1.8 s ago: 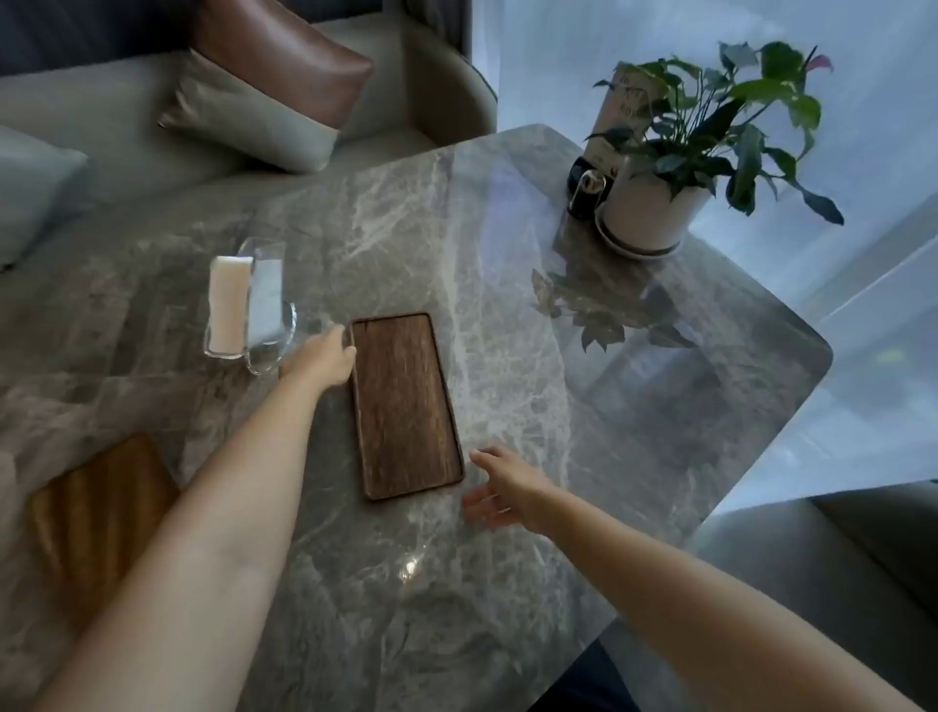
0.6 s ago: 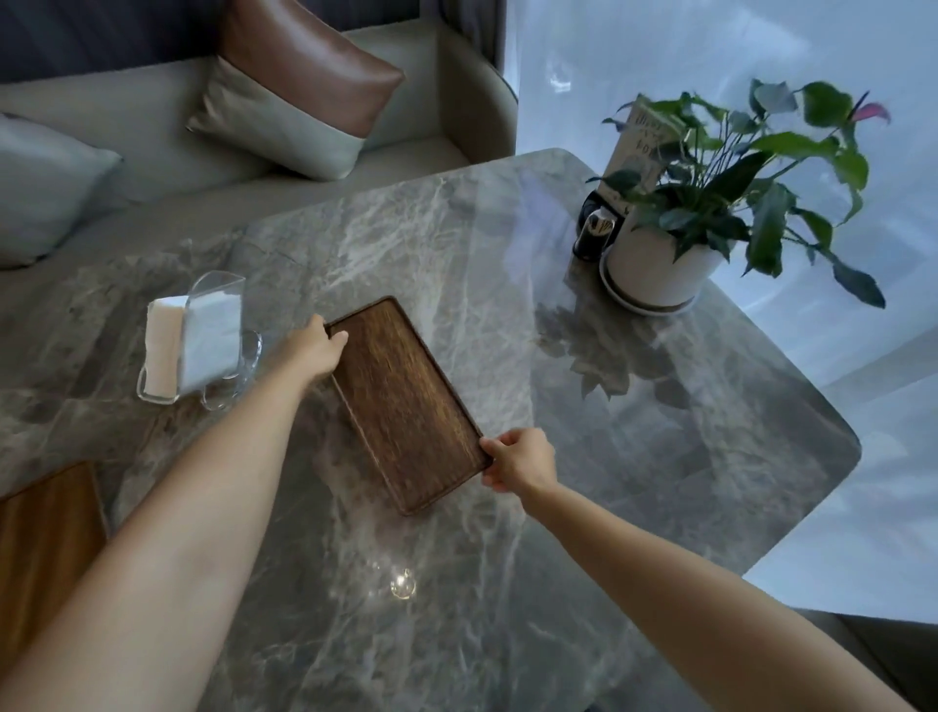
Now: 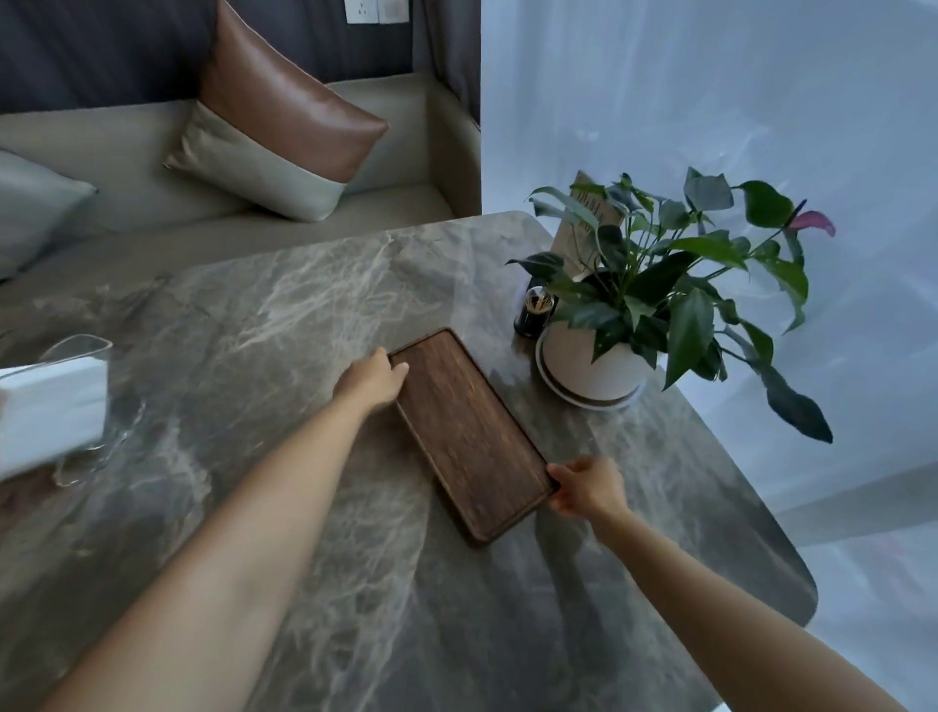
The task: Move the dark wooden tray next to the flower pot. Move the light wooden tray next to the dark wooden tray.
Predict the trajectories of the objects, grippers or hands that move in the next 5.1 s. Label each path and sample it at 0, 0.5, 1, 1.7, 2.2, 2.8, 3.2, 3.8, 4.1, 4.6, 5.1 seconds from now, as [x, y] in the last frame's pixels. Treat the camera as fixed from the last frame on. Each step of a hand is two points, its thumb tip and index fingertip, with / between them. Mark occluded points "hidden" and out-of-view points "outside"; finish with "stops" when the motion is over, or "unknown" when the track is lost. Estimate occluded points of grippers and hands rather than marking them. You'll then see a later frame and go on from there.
dark wooden tray: [467, 433] [518, 417] [519, 413] [511, 402] stops
light wooden tray: outside outside outside outside outside outside outside outside outside [256, 542] [401, 481]
left hand: [403, 362]/[379, 362] [453, 358]/[433, 356] [451, 362]/[433, 331] [130, 453]/[109, 379] outside outside outside outside outside [164, 498]/[140, 474] [369, 401]/[358, 368]
right hand: [550, 467]/[555, 484] [590, 448]/[596, 460] [594, 441]/[607, 453] [229, 439]/[283, 343] outside outside outside outside/[51, 581] [118, 603]/[152, 567] [380, 555]/[371, 563] [471, 550]/[483, 551]

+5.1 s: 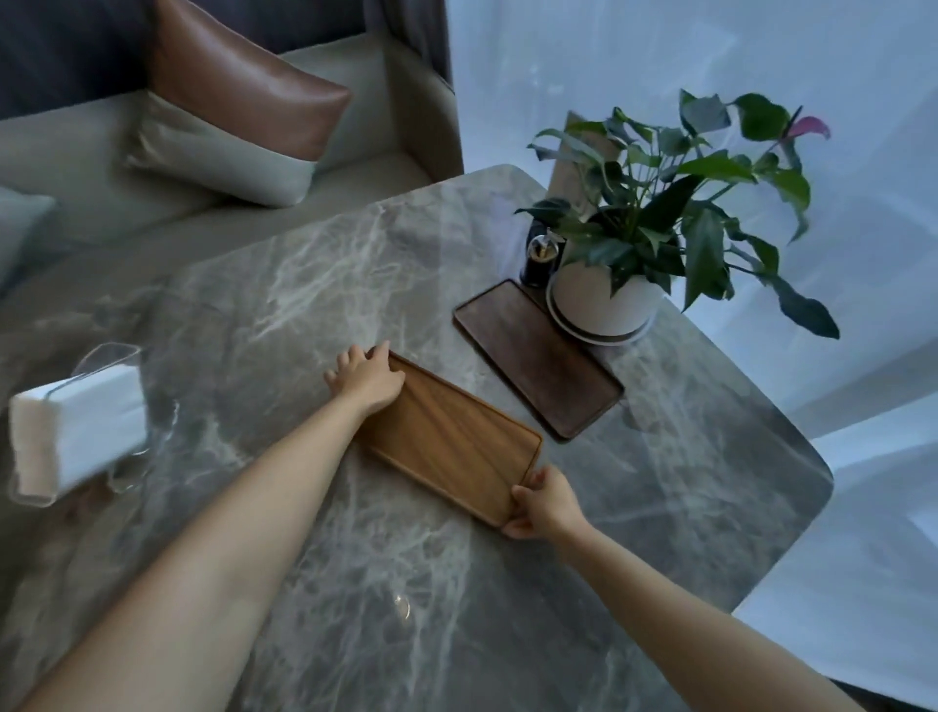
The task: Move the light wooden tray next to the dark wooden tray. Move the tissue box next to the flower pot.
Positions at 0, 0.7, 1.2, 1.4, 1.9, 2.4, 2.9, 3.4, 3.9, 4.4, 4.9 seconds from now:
light wooden tray: [443, 437] [473, 412] [477, 408] [449, 391] stops
clear acrylic tissue box: [82, 426] [82, 426] [82, 426] [82, 426] [82, 426] [82, 426] [101, 429] [144, 430] [266, 378] [586, 388] [767, 397]
left hand: [399, 368]/[380, 340] [453, 341]/[435, 311] [443, 337]/[422, 300] [392, 333]/[369, 290] [80, 420]/outside [51, 500]/outside [93, 490]/[55, 480] [157, 487]/[110, 453] [255, 448]/[243, 387] [522, 393]/[556, 302] [722, 393]/[737, 349]
right hand: [519, 489]/[532, 486] [521, 477]/[525, 474] [526, 456]/[540, 464] [508, 414]/[533, 399] [202, 392]/[213, 293] [67, 446]/[45, 326] [42, 428]/[128, 346] [126, 414]/[121, 400] [260, 347]/[227, 332] [623, 353]/[569, 328] [844, 408]/[821, 389]

